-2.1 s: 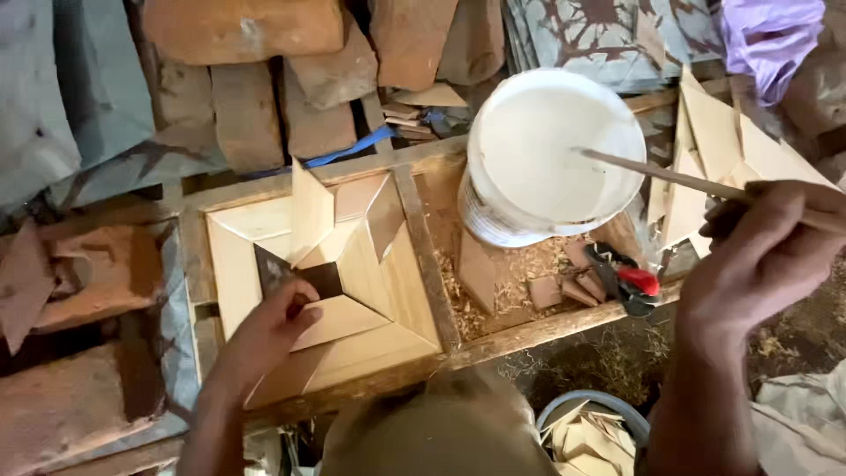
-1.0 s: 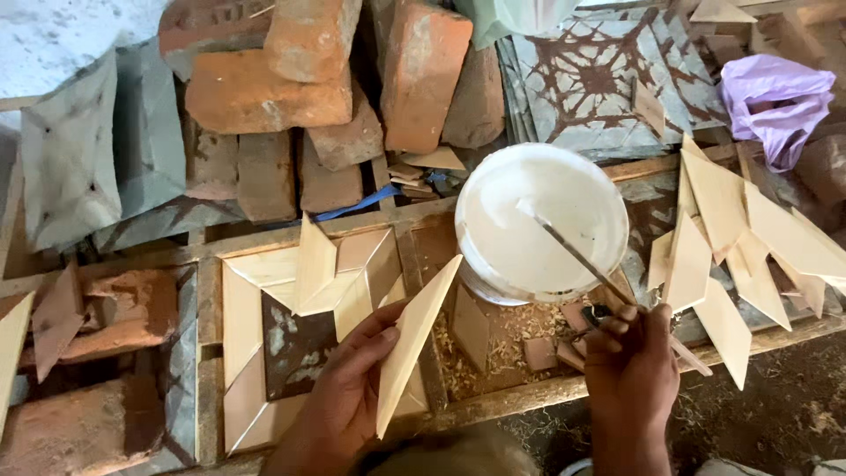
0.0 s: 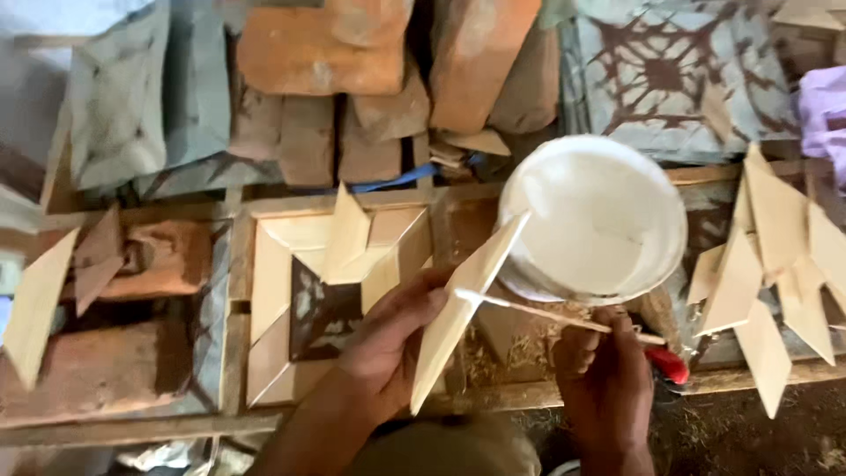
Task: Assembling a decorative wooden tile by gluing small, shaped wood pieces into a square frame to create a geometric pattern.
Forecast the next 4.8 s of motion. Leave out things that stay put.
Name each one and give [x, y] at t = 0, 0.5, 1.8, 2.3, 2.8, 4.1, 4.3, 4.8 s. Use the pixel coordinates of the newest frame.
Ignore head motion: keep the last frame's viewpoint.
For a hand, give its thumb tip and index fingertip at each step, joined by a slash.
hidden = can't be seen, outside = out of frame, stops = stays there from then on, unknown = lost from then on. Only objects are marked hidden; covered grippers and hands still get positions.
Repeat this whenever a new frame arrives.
thin wooden glue stick: [562, 317] [559, 373] hidden [636, 258] [641, 237] stops
pale trapezoid wood piece: [463, 307] [426, 268] [401, 346] [373, 303] [342, 341] [351, 337] stops
pale trapezoid wood piece: [345, 231] [345, 231] [345, 231] [345, 231] [345, 231] [345, 231] [345, 231] [321, 270]
left hand: [439, 298]/[464, 276] [387, 268]/[405, 252] [377, 301]/[385, 262] [343, 290]/[352, 280] [326, 325]/[332, 321] [329, 409]/[321, 386] [330, 398]/[310, 375] [288, 357]/[281, 337]
right hand: [598, 336]/[579, 342] [574, 357]/[580, 390] unknown

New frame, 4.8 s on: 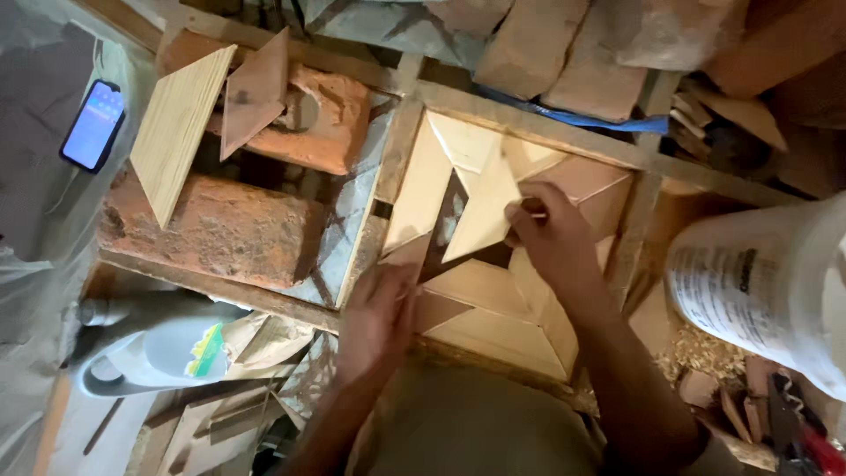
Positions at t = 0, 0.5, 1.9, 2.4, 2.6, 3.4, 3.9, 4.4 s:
pale trapezoid wood piece: [485, 208] [453, 218] [474, 208] [457, 221] [457, 222] [450, 225] [592, 445] [629, 446]
small black and red hand plane: [797, 416] [797, 416] [797, 416] [797, 416] [797, 416] [797, 416] [797, 416] outside
left hand: [423, 293]/[419, 267] [431, 268]/[428, 249] [473, 230]/[462, 176] [436, 231]/[453, 193] [439, 238]/[451, 203] [414, 259]/[433, 230] [574, 428]/[579, 389] [616, 424]/[623, 417]
right hand: [506, 204]/[518, 189] [469, 231]/[483, 210] [514, 207]/[510, 192] [487, 271]/[488, 256] [495, 249]/[489, 237] [466, 222]/[477, 219] [708, 428]/[722, 408] outside

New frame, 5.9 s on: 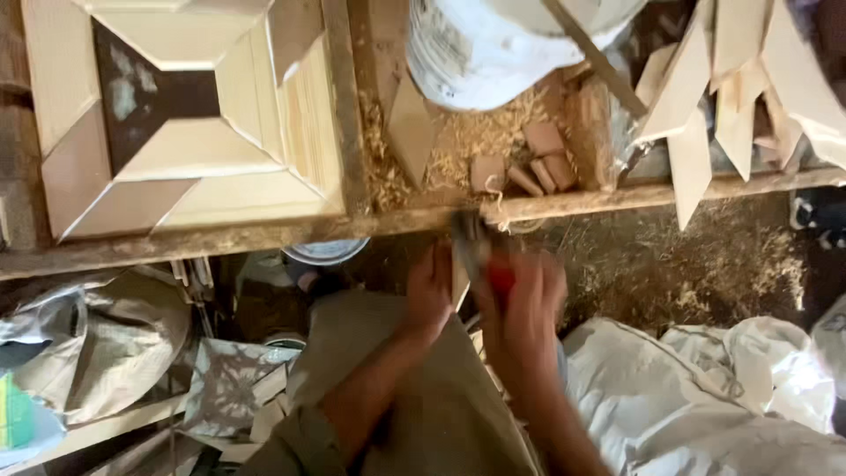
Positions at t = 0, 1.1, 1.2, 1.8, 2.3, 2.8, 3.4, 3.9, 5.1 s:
pale trapezoid wood piece: [459, 275] [455, 274] [455, 285] [481, 295] [460, 281] [380, 258] [97, 80] [127, 88] [108, 78]
small black and red hand plane: [484, 262] [486, 270] [484, 288] [551, 234] [485, 211] [508, 176] stops
left hand: [462, 258]/[461, 245] [440, 253]/[427, 245] [440, 245]/[426, 243] [488, 275]/[498, 270] [445, 256]/[459, 260] [356, 263]/[348, 249] [108, 145]/[78, 89] [145, 148]/[113, 94] [53, 125]/[71, 94]
right hand: [478, 263]/[511, 229] [482, 283]/[501, 266] [478, 303]/[493, 280] [550, 253]/[576, 234] [484, 232]/[501, 226] [381, 322]/[396, 258] [126, 100]/[146, 104] [148, 95]/[173, 98] [130, 84]/[171, 105]

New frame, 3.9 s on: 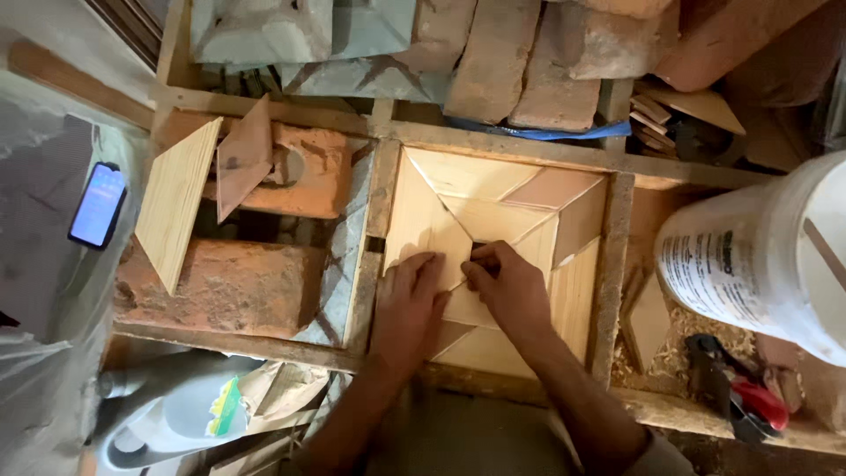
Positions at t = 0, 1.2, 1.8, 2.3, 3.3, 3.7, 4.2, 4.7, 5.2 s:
thin wooden glue stick: [829, 258] [829, 258] [829, 258] outside [825, 344] [769, 324] [719, 347] [812, 332] [714, 323]
pale trapezoid wood piece: [449, 251] [446, 248] [498, 306] [623, 358] [738, 359] [798, 392] outside [834, 413] [832, 377]
left hand: [445, 292]/[442, 256] [414, 283]/[431, 265] [488, 303]/[492, 306] [615, 351]/[603, 374] [741, 355]/[726, 322] [812, 383]/[830, 372] outside outside [822, 365]/[842, 353]
right hand: [467, 265]/[473, 261] [458, 256]/[465, 260] [724, 389]/[702, 391] outside outside outside outside outside outside

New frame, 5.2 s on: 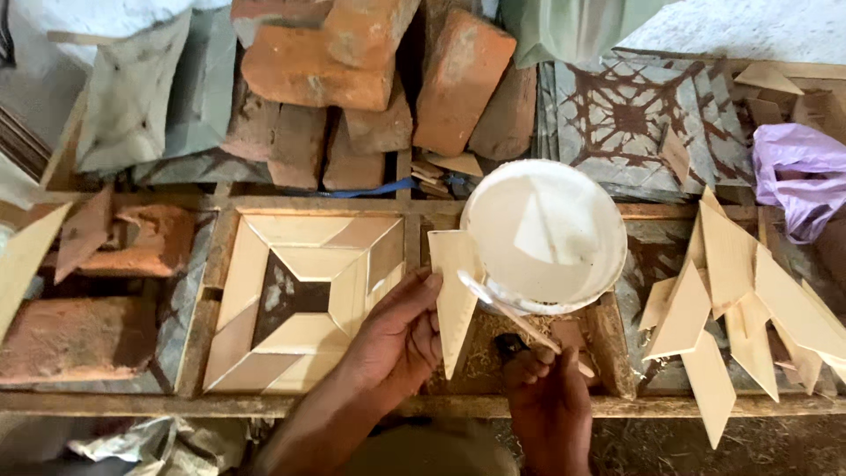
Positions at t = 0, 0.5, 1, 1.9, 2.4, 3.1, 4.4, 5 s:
thin wooden glue stick: [526, 327] [532, 387] [584, 307] [657, 327] [487, 338] [484, 351] [617, 315] [553, 320]
pale trapezoid wood piece: [453, 294] [454, 279] [464, 300] [427, 338] [419, 286] [429, 279] [434, 307] [444, 322]
left hand: [440, 284]/[458, 277] [430, 274]/[446, 266] [440, 287]/[455, 283] [416, 368]/[413, 348] [400, 290]/[403, 285] [408, 287]/[416, 283] [417, 299]/[439, 291] [430, 312]/[457, 313]
right hand: [575, 353]/[561, 362] [582, 392]/[536, 371] [626, 351]/[612, 342] [618, 362]/[606, 348] [530, 352]/[520, 360] [548, 362]/[531, 358] [635, 334]/[639, 339] [590, 331]/[575, 332]

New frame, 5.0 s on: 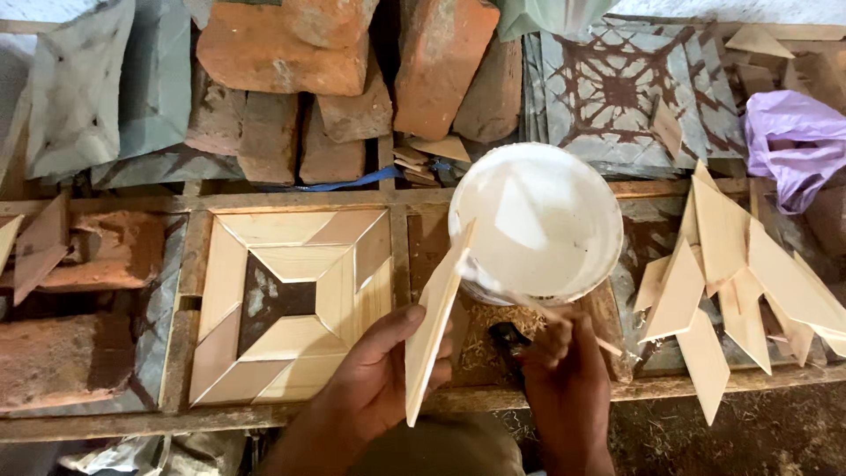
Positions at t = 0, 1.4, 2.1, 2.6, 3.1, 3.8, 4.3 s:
thin wooden glue stick: [549, 312] [565, 234] [500, 228] stops
pale trapezoid wood piece: [436, 320] [410, 292] [300, 336] [256, 297] [267, 298] stops
left hand: [421, 314]/[450, 312] [395, 299]/[407, 272] [243, 347]/[245, 294] [163, 373]/[158, 381] [209, 345]/[218, 321] [241, 312]/[249, 281] [232, 318]/[234, 298]
right hand: [586, 320]/[571, 322] [572, 255]/[575, 228] [305, 351]/[297, 338] [259, 303]/[270, 309] [260, 335]/[270, 302] [275, 290]/[287, 278] [377, 361]/[379, 356]

